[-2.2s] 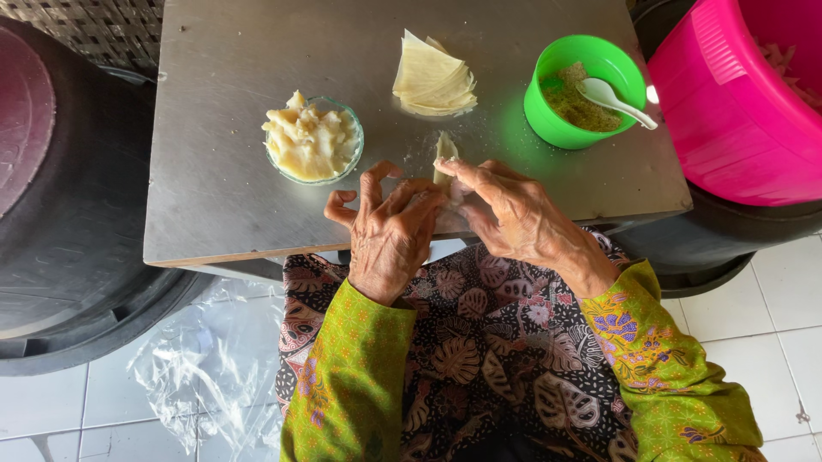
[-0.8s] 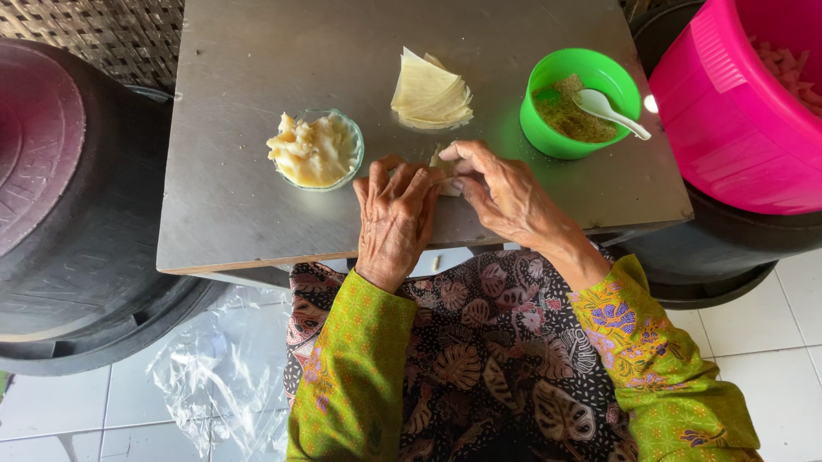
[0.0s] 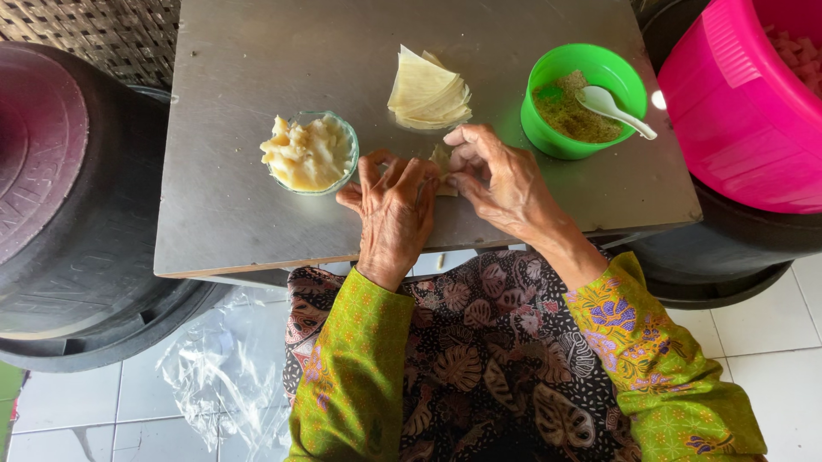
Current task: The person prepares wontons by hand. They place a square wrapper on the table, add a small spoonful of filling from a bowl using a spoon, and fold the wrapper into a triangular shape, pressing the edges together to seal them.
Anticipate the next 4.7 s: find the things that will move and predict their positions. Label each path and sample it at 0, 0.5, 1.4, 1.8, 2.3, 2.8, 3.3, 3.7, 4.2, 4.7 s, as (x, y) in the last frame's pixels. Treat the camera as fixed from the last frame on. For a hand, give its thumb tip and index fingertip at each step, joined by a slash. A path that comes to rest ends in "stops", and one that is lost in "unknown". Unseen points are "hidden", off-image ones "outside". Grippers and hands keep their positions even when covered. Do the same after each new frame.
left hand: (430, 182)/(434, 171) (423, 205)/(438, 176) (432, 194)/(434, 178) (430, 194)/(434, 163) (435, 185)/(437, 168) (434, 186)/(435, 160) (430, 180)/(436, 157) stops
right hand: (453, 179)/(452, 139) (460, 180)/(450, 156) (459, 190)/(454, 179) (463, 183)/(458, 169) (464, 188)/(451, 172) (463, 183)/(455, 167) (464, 182)/(454, 160) (468, 176)/(456, 157) (465, 177)/(455, 156) (472, 176)/(454, 149)

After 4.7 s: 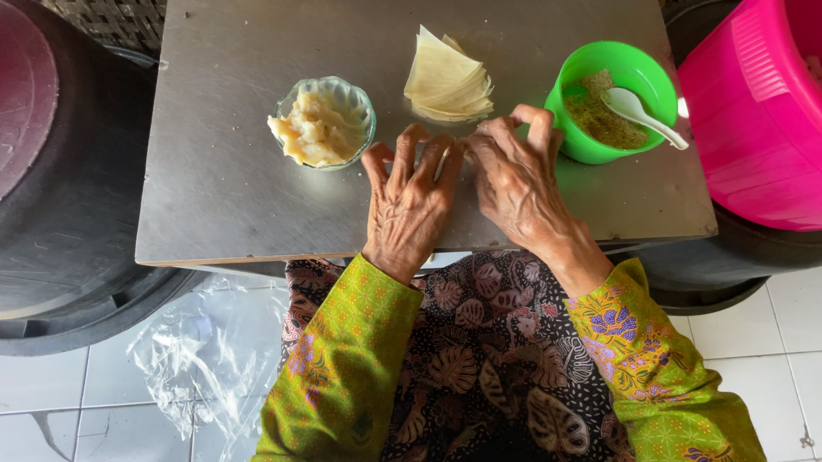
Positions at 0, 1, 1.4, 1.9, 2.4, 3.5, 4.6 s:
filled pale wonton wrapper: (462, 148) (483, 124) (513, 153) outside hidden hidden hidden
pale triangular wonton wrapper: hidden hidden hidden hidden hidden (428, 166) (413, 151)
pale triangular wonton wrapper: hidden hidden hidden hidden hidden (440, 67) (405, 85)
left hand: (440, 173)/(451, 142) (472, 141)/(460, 99) (496, 167)/(487, 124) (447, 188)/(428, 156) (416, 191)/(366, 141) (428, 205)/(398, 154) (379, 192)/(374, 181)
right hand: (486, 169)/(470, 139) (524, 152)/(515, 120) (513, 165)/(498, 145) (793, 57)/outside (472, 72)/(460, 74) (475, 51)/(476, 50) (464, 122)/(464, 111)

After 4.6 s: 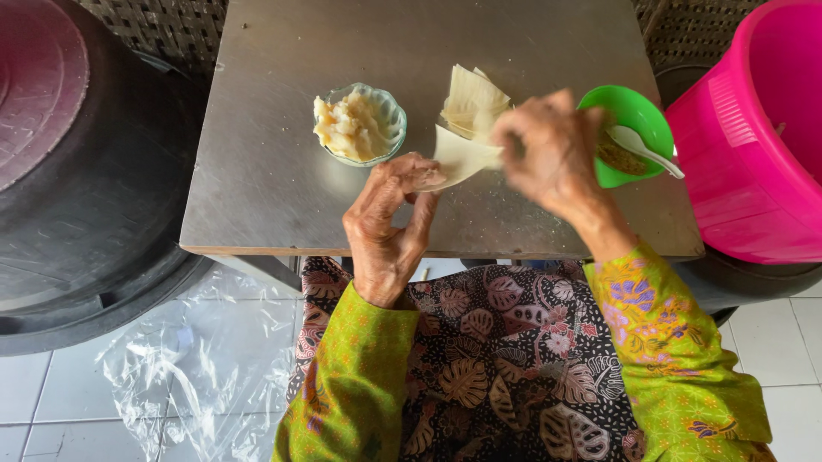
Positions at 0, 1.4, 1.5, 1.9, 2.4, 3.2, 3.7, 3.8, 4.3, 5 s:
pale triangular wonton wrapper: (460, 159) (461, 205) (460, 205) (461, 203) (454, 194) (458, 199) (456, 196) stops
left hand: (437, 188)/(438, 176) (452, 241)/(443, 217) (454, 241)/(441, 218) (456, 239)/(443, 223) (454, 240)/(444, 216) (456, 242)/(446, 221) (458, 243)/(447, 218) (458, 244)/(447, 220) (456, 243)/(447, 220) (446, 222)/(436, 214)
right hand: (497, 141)/(498, 132) (396, 167)/(388, 152) (401, 167)/(384, 149) (395, 174)/(394, 154) (474, 181)/(454, 163) (483, 195)/(456, 183) (482, 175)/(449, 164) (474, 174)/(441, 162) (485, 190)/(457, 177) (491, 219)/(461, 206)

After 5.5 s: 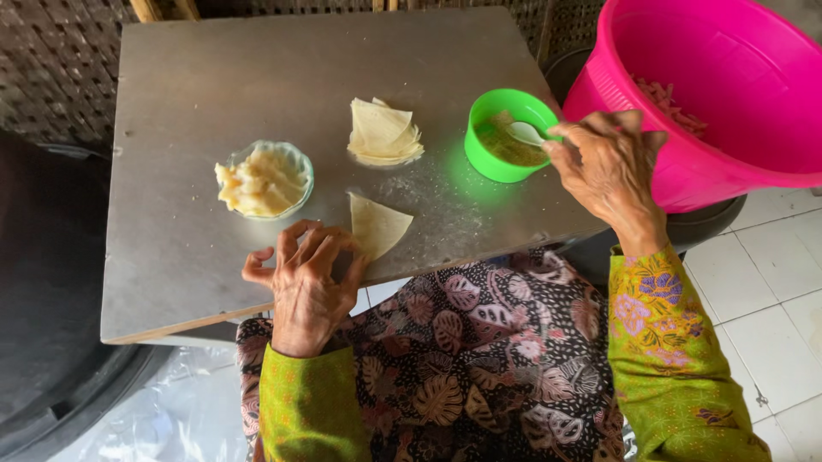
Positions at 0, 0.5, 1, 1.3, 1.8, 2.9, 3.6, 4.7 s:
white plastic spoon: (536, 137) (527, 124) (535, 129) (533, 139) (414, 226) (515, 149) (528, 162) (528, 162)
left hand: (359, 253)/(353, 246) (365, 257)/(354, 240) (369, 259)/(352, 242) (375, 270)/(353, 250) (371, 266)/(360, 260) (366, 258)/(364, 250) (371, 258)/(371, 247) (386, 253)/(377, 221)
right hand: (552, 149)/(558, 135) (548, 126)/(545, 128) (566, 124)/(563, 123) (571, 133)/(561, 133) (442, 210)/(437, 208) (548, 156)/(543, 148) (426, 231)/(425, 219) (399, 244)/(387, 220)

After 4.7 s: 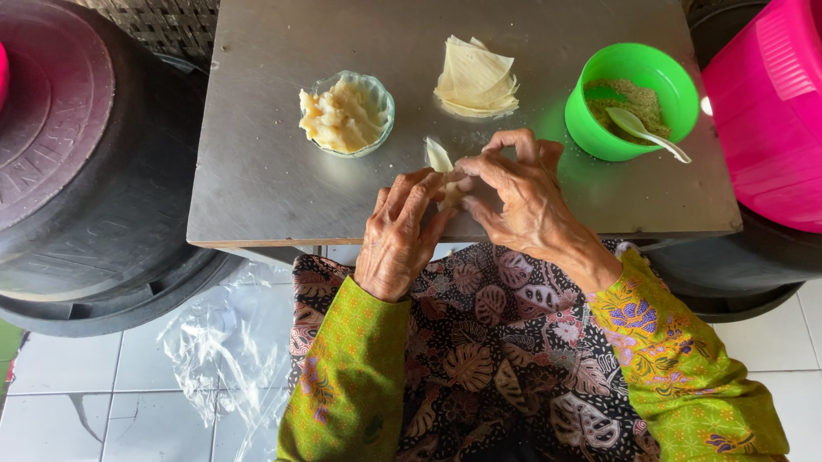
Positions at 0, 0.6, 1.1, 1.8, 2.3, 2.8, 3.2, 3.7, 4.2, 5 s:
left hand: (448, 209)/(445, 173) (444, 217)/(440, 194) (446, 215)/(447, 194) (439, 192)/(437, 183) (439, 196)/(441, 179) (437, 193)/(445, 175) (431, 182)/(443, 175) (438, 171)/(434, 163) (433, 193)/(441, 175) (437, 189)/(432, 173)
right hand: (464, 202)/(456, 175) (464, 209)/(456, 195) (462, 205)/(458, 189) (464, 212)/(458, 188) (467, 205)/(458, 177) (468, 193)/(457, 172) (467, 182)/(458, 165) (460, 176)/(459, 158) (465, 185)/(452, 169) (456, 186)/(457, 171)

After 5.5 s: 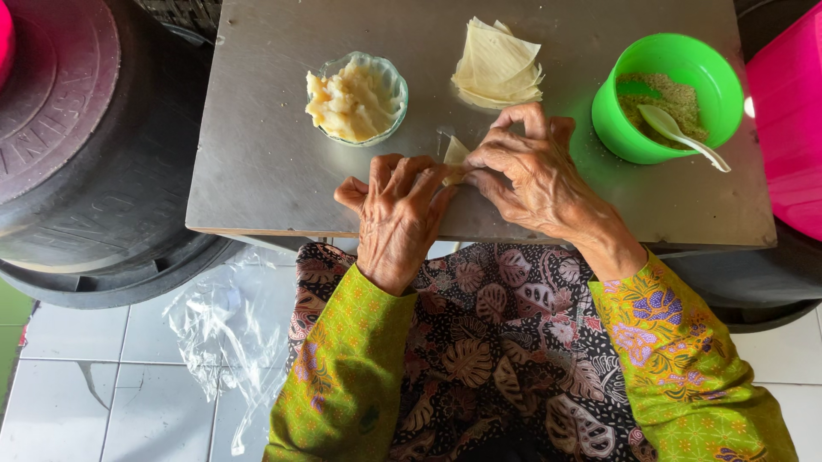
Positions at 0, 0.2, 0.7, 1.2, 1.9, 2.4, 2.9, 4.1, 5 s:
pale triangular wonton wrapper: (455, 163) (458, 161) (455, 159) (457, 157) (456, 155) (456, 154) (457, 153) (457, 152) (449, 128)
left hand: (447, 190)/(448, 166) (453, 185)/(458, 168) (448, 186)/(448, 150) (450, 177)/(455, 164) (453, 180)/(454, 162) (450, 179)/(460, 154) (449, 179)/(450, 149) (456, 172)/(446, 140) (447, 136)/(443, 119)
right hand: (476, 184)/(474, 167) (475, 183)/(473, 163) (476, 183)/(471, 159) (477, 179)/(477, 162) (479, 184)/(474, 169) (483, 176)/(476, 159) (477, 172)/(471, 158) (487, 168)/(471, 140) (529, 159)/(505, 115)

